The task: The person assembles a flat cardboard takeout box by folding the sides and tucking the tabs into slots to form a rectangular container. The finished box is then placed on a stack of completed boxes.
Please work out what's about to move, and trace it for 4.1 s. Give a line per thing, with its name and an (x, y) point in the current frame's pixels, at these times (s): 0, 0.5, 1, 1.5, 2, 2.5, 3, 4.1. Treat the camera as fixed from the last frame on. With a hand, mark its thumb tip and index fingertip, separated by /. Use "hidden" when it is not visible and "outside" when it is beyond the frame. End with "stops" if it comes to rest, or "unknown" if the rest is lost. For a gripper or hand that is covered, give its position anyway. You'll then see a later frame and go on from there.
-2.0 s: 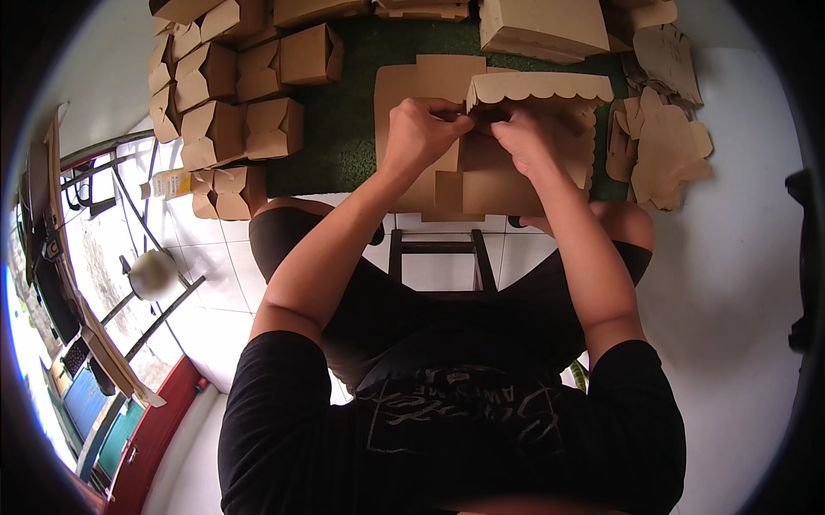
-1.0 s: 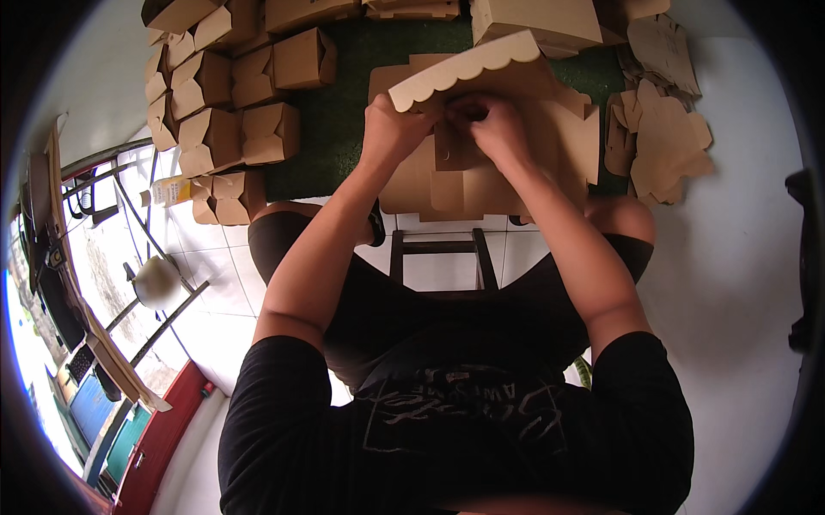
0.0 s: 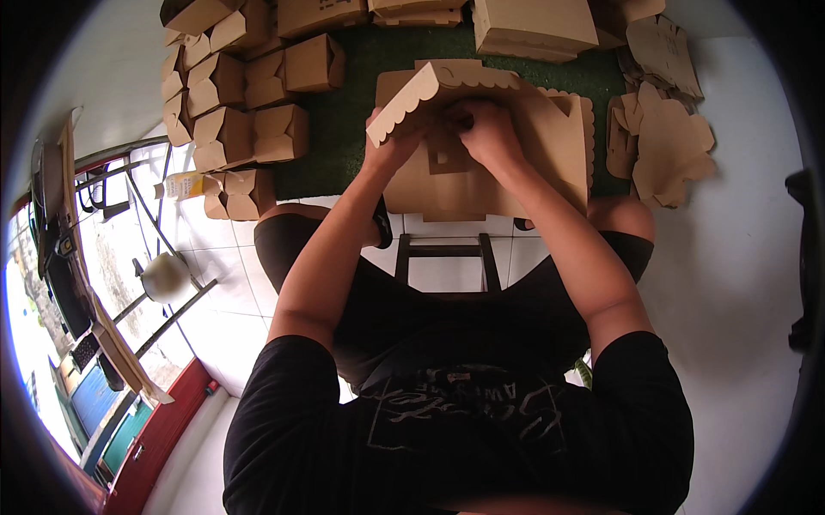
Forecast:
brown cardboard takeout box with scalloped lid: (496, 129) (494, 127) (494, 126) (494, 128) (503, 137) (505, 143) (504, 145) (520, 130)
left hand: (430, 122)/(416, 104) (429, 129)/(413, 110) (430, 129)/(419, 109) (434, 129)/(424, 119) (441, 123)/(430, 121) (443, 115)/(440, 114) (437, 119)/(437, 116) (453, 142)/(474, 119)
right hand: (454, 122)/(449, 112) (451, 121)/(446, 112) (455, 119)/(449, 109) (455, 119)/(449, 110) (456, 123)/(446, 111) (469, 118)/(471, 107) (468, 122)/(458, 112) (477, 200)/(468, 184)

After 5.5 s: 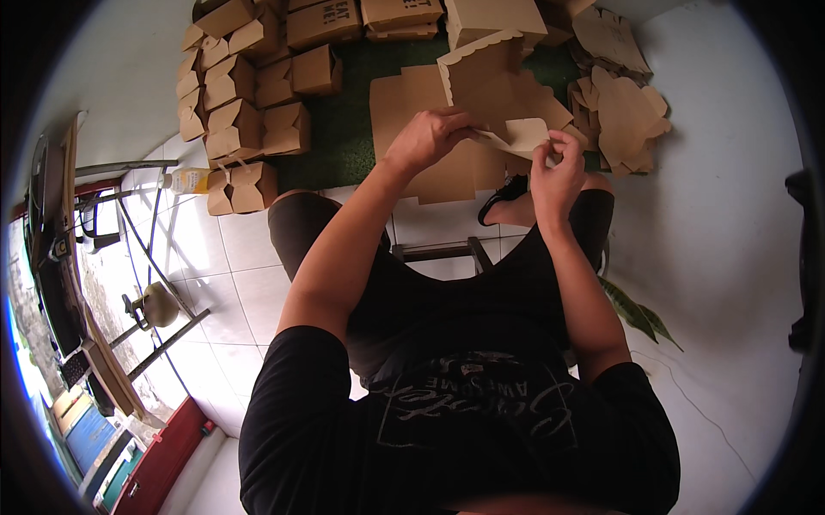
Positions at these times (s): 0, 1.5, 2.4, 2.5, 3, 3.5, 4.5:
left hand: (474, 134)/(479, 125) (483, 154)/(491, 149) (484, 157)/(498, 154) (484, 158)/(497, 154) (485, 159)/(497, 157) (484, 161)/(496, 160) (480, 149)/(468, 150)
right hand: (544, 143)/(551, 135) (504, 146)/(501, 147) (508, 146)/(507, 145) (508, 146)/(507, 145) (508, 148)/(504, 144) (508, 153)/(500, 149) (493, 150)/(490, 143)

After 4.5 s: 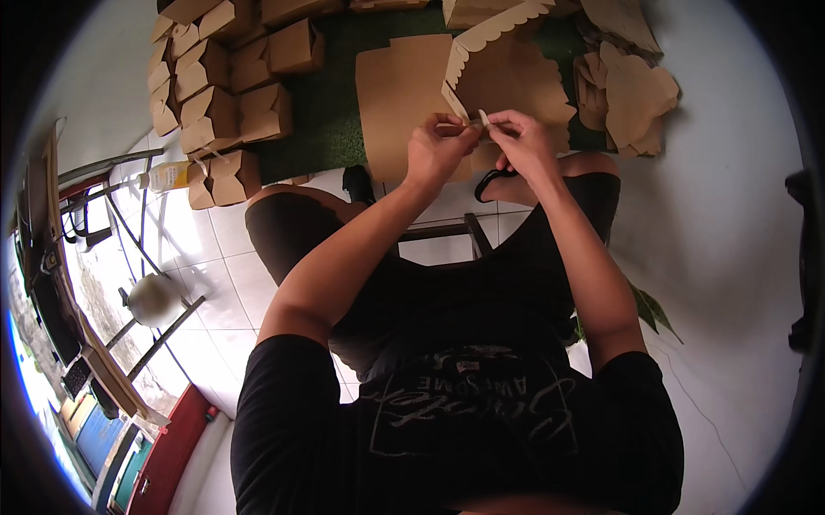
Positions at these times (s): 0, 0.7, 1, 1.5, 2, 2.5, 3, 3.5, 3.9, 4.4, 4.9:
brown cardboard takeout box with scalloped lid: (508, 80) (506, 80) (513, 83) (515, 86) (517, 88) (519, 86) (520, 86) (520, 87) (522, 89) (526, 91) (534, 104)
left hand: (477, 127)/(463, 128) (470, 124)/(456, 118) (475, 128)/(463, 122) (477, 130)/(465, 121) (483, 134)/(466, 119) (487, 130)/(466, 109) (493, 130)/(470, 107) (491, 130)/(471, 114) (487, 128)/(479, 121) stops
right hand: (491, 128)/(488, 120) (487, 127)/(484, 123) (488, 126)/(489, 125) (492, 128)/(492, 127) (494, 129)/(495, 129) (497, 124)/(497, 124) (499, 121)/(498, 122) (497, 122)/(499, 122) (499, 125)/(499, 121) (503, 126)/(508, 122) (499, 125)/(498, 127)

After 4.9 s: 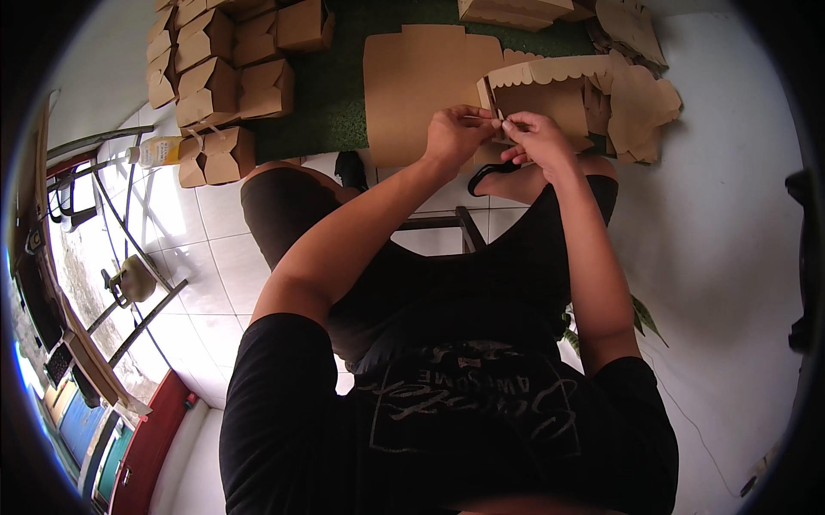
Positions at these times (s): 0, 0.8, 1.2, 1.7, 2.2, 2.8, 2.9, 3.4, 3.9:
brown cardboard takeout box with scalloped lid: (541, 103) (544, 110) (541, 109) (541, 103) (495, 81) (472, 92) (472, 92) (472, 85) (465, 87)
left hand: (498, 124)/(489, 119) (494, 119)/(490, 118) (494, 121)/(482, 117) (486, 121)/(474, 117) (465, 116)/(455, 114) (459, 119)/(447, 116) (458, 120)/(446, 116) (462, 130)/(449, 119) (456, 130)/(446, 123)
right hand: (505, 121)/(502, 123) (498, 122)/(499, 121) (505, 129)/(495, 121) (501, 126)/(492, 117) (475, 144)/(474, 131) (471, 172)/(464, 162) (483, 178)/(478, 177) (482, 151)/(493, 132) (479, 154)/(489, 138)

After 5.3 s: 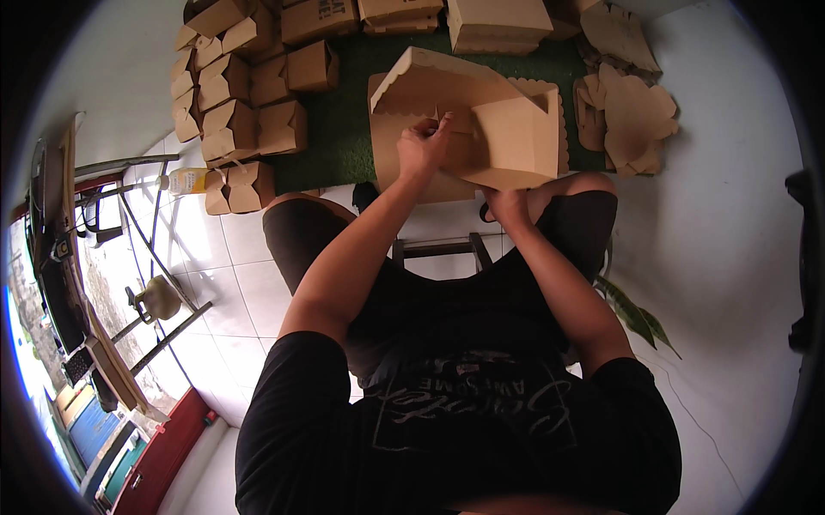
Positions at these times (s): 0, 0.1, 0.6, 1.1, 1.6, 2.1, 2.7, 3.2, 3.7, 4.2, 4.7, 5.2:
brown cardboard takeout box with scalloped lid: (470, 124) (474, 127) (457, 98) (462, 111) (451, 139) (448, 128) (441, 128) (455, 106) (446, 99) (443, 103) (439, 107) (445, 103)
left hand: (452, 119)/(443, 130) (450, 115)/(440, 128) (440, 119)/(431, 119) (415, 110)/(411, 108) (407, 104)/(398, 99) (421, 169)/(411, 143) (457, 195)/(449, 177) (443, 179)/(442, 164) (447, 160)/(439, 148) (440, 160)/(432, 150) (434, 161)/(430, 149) (439, 143)/(432, 133)
right hand: (477, 178)/(487, 159) (474, 181)/(483, 163) (471, 173)/(485, 158) (515, 152)/(515, 142) (496, 144)/(499, 114) (490, 119)/(493, 121) (473, 120)/(477, 114) (484, 111)/(491, 110) (456, 143)/(483, 105) (454, 151)/(487, 106) (455, 161)/(491, 98) (468, 134)/(499, 114)

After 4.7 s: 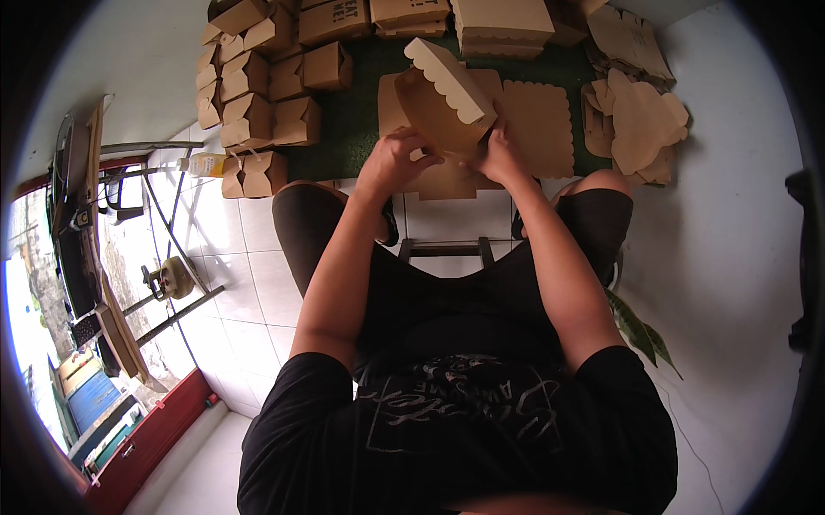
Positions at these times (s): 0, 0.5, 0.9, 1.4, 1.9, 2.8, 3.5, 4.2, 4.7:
brown cardboard takeout box with scalloped lid: (445, 108) (452, 105) (458, 99) (451, 95) (450, 87) (442, 90) (442, 99) stops
left hand: (437, 159)/(433, 147) (443, 142)/(436, 133) (445, 141)/(438, 135) (469, 146)/(465, 125) (484, 124)/(475, 110) (469, 153)/(465, 137) (467, 164)/(474, 155) (461, 174)/(465, 168) (458, 168)/(462, 163)
right hand: (461, 161)/(498, 101) (475, 136)/(507, 118) (507, 153)/(514, 114) (496, 148)/(505, 121) (488, 138)/(483, 131) (482, 150)/(482, 133) (494, 155)/(486, 141) (496, 171)/(492, 170) (495, 168)/(485, 158)

